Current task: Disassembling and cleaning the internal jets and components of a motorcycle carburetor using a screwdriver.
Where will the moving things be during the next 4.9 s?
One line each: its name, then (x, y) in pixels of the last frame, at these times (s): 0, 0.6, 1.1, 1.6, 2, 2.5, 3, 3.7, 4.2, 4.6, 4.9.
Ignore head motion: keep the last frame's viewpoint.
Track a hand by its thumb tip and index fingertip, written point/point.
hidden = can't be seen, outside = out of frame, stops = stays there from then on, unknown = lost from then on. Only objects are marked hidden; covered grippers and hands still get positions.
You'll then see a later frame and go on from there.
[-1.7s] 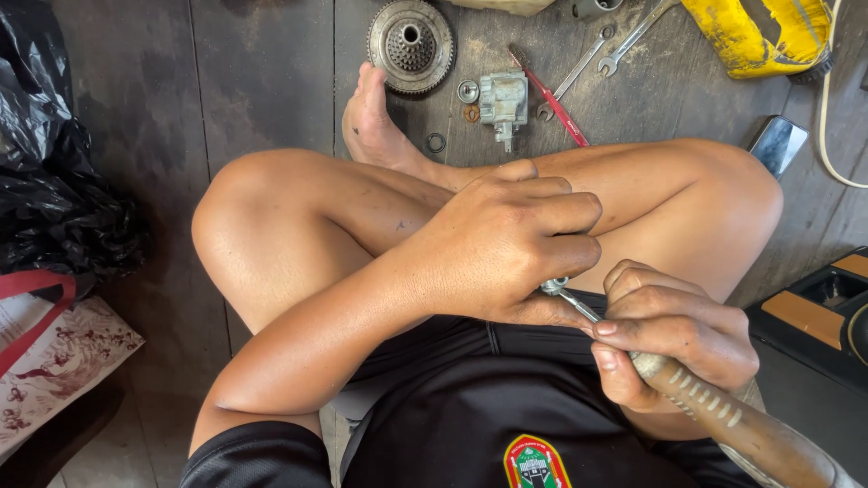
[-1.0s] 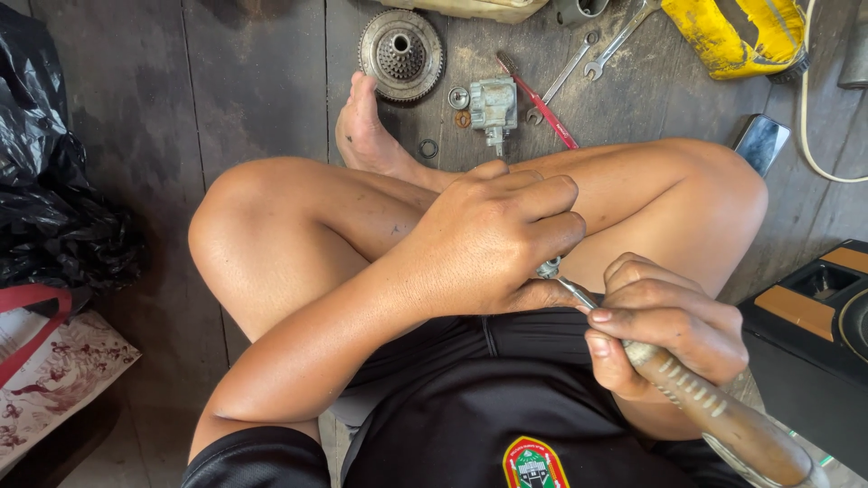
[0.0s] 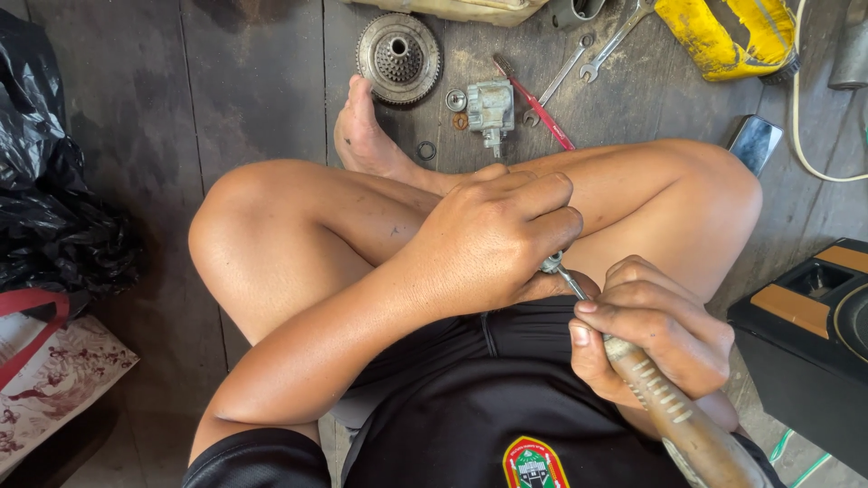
screwdriver with brown and cream handle: (656, 392) (646, 384) (651, 401) (635, 403) (665, 403) (675, 403) (679, 400) (681, 403) (655, 390) (714, 405) (715, 407)
metal carburetor body with yellow float: (548, 260) (545, 256) (551, 253) (551, 256) (557, 267) (558, 271) (554, 275) (548, 279) (544, 264) (565, 276) (566, 280)
left hand: (577, 286)/(551, 237) (576, 281)/(545, 233) (565, 282)/(557, 232) (567, 270)/(560, 236) (596, 295)/(565, 245) (596, 302)/(567, 248) (592, 304)/(569, 253) (586, 317)/(566, 257) (586, 302)/(558, 248) (587, 298)/(593, 270) (584, 300)/(595, 270)
right hand: (571, 315)/(583, 312) (567, 304)/(578, 305) (567, 323)/(575, 321) (557, 318)/(568, 318) (578, 322)/(591, 321) (587, 326)/(597, 320) (582, 325)/(591, 328) (576, 330)/(586, 330) (568, 307)/(578, 313) (618, 336)/(633, 330) (612, 344)/(624, 338)

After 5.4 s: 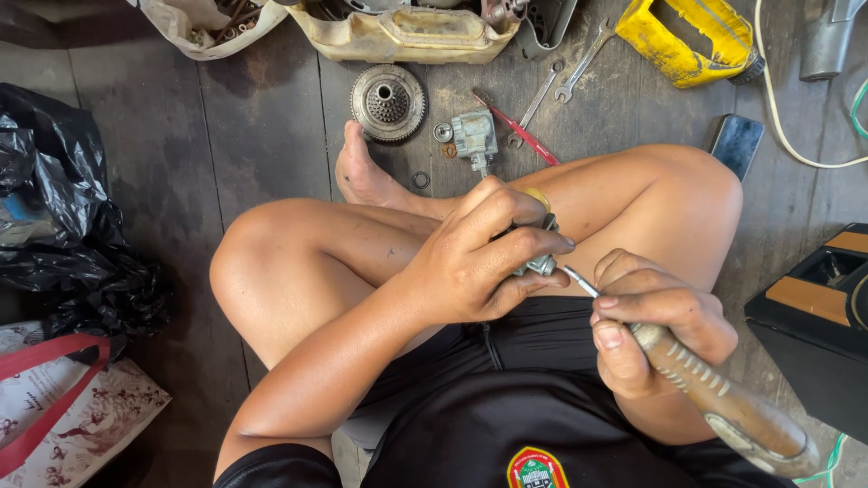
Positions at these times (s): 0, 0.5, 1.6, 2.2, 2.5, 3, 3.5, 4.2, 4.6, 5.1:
screwdriver with brown and cream handle: (688, 371) (602, 307) (681, 377) (676, 375) (654, 376) (660, 390) (651, 367) (643, 399) (630, 390) (579, 369)
metal carburetor body with yellow float: (537, 260) (543, 238) (534, 254) (536, 273) (543, 278) (544, 274) (546, 266) (543, 266) (544, 260) (537, 251)
left hand: (566, 279)/(565, 245) (564, 249)/(575, 213) (550, 275)/(554, 239) (568, 295)/(562, 254) (571, 296)/(567, 259) (579, 283)/(566, 247) (566, 274)/(558, 240) (567, 272)/(559, 238) (554, 262)/(552, 236) (558, 259)/(553, 227)
right hand: (604, 321)/(612, 312) (535, 255)/(566, 251) (632, 355)/(596, 317) (615, 339)/(605, 317) (593, 331)/(589, 316) (611, 348)/(606, 328) (595, 326)/(591, 310) (565, 332)/(564, 328) (560, 338)/(564, 338) (537, 309)/(542, 313)

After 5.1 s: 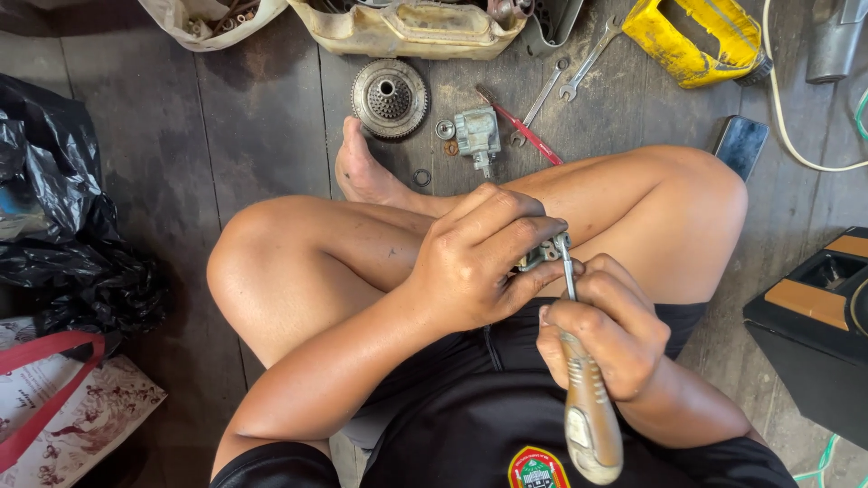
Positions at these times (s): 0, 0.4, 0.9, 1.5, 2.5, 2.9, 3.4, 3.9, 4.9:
screwdriver with brown and cream handle: (582, 371) (645, 381) (632, 383) (617, 371) (635, 378) (559, 359) (650, 371) (661, 381) (673, 340)
metal carburetor body with yellow float: (541, 252) (543, 253) (540, 256) (538, 253) (536, 258) (537, 241) (523, 232) (544, 251) (548, 238)
left hand: (562, 260)/(558, 228) (560, 265)/(564, 229) (559, 270)/(560, 236) (564, 266)/(554, 238) (549, 272)/(553, 243) (553, 245)/(545, 222) (546, 252)/(543, 222) (564, 264)/(566, 225) (540, 255)/(579, 224)
right hand: (540, 310)/(545, 315) (575, 343)/(581, 340) (568, 340)/(576, 340) (560, 324)/(568, 327) (567, 344)/(577, 347) (533, 305)/(537, 306) (579, 326)/(595, 317) (603, 320)/(611, 311) (624, 293)/(642, 257)

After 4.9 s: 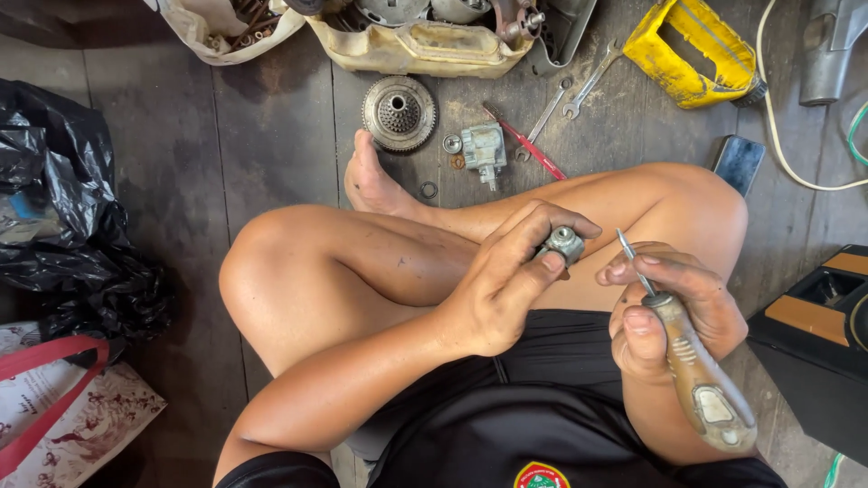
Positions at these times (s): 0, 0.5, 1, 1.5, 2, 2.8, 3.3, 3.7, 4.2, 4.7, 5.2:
screwdriver with brown and cream handle: (682, 348) (654, 370) (629, 371) (625, 372) (610, 378) (612, 384) (611, 380) stops
metal carburetor body with yellow float: (560, 245) (561, 248) (566, 246) (564, 246) (563, 249) (564, 247) (561, 240) (555, 239) (552, 238) (550, 234) (546, 231)
left hand: (552, 261)/(590, 232) (571, 266)/(595, 233) (561, 266)/(592, 222) (561, 264)/(587, 221) (561, 268)/(591, 230) (568, 267)/(594, 226) (569, 264)/(594, 225) (566, 260)/(590, 222) (562, 262)/(588, 224) (565, 261)/(588, 219) (560, 254)/(582, 214)
right hand: (634, 302)/(651, 267) (584, 317)/(597, 305) (562, 318)/(570, 315) (556, 336)/(568, 328) (548, 334)/(565, 337) (551, 340)/(567, 340) (550, 333)/(564, 336) (543, 321)/(559, 330) (552, 313)/(565, 319) (544, 325)/(556, 329) (546, 323)/(557, 328)

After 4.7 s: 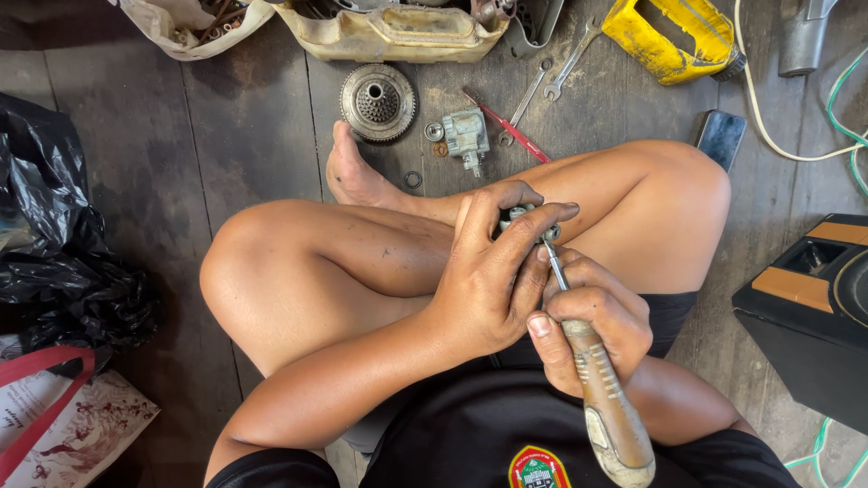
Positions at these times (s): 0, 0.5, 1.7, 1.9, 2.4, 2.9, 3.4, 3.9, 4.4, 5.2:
screwdriver with brown and cream handle: (594, 366) (593, 363) (586, 358) (590, 339) (614, 361) (592, 364) (581, 363) (572, 367) (583, 368) (585, 368)
metal carburetor body with yellow float: (532, 222) (528, 219) (523, 218) (524, 218) (532, 221) (532, 226) (536, 228) (536, 234) (533, 239) (531, 240)
left hand: (548, 249)/(569, 205) (543, 242)/(563, 200) (539, 243)/(563, 198) (543, 243)/(564, 200) (541, 237)/(562, 189) (543, 253)/(565, 205) (543, 241)/(564, 208) (542, 247)/(563, 221) (537, 253)/(566, 229) (529, 256)/(567, 236)
right hand: (530, 315)/(542, 318) (532, 313)/(544, 317) (525, 305)/(538, 310) (532, 283)/(546, 286) (547, 308)/(563, 308) (529, 306)/(544, 308) (524, 299)/(535, 306) (521, 308)/(534, 319) stops

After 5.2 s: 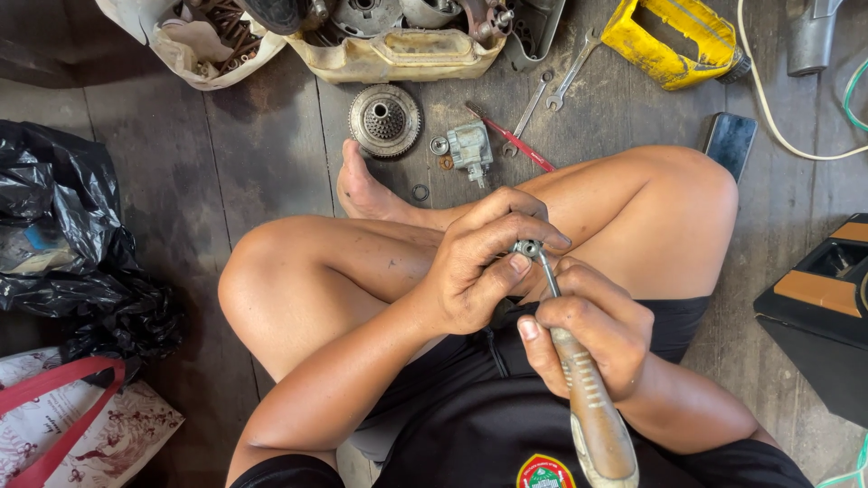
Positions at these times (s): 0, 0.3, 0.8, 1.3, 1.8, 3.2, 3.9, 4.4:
screwdriver with brown and cream handle: (579, 373) (574, 374) (607, 371) (601, 380) (615, 383) (657, 377) (594, 375) (595, 379)
metal carburetor body with yellow float: (523, 249) (522, 251) (523, 258) (524, 270) (520, 274) (531, 272) (539, 253) (532, 265)
left hand: (522, 264)/(559, 244) (521, 264)/(552, 250) (517, 275)/(569, 239) (524, 287)/(570, 259) (515, 287)/(568, 266) (548, 295)/(580, 241) (537, 265)/(568, 237) (535, 294)/(561, 254)
right hand: (522, 317)/(535, 327) (520, 318)/(534, 328) (536, 324)/(555, 331) (532, 333)/(552, 342) (540, 343)/(559, 351) (583, 348)/(587, 328) (538, 327)/(542, 319) (536, 330)/(544, 324)

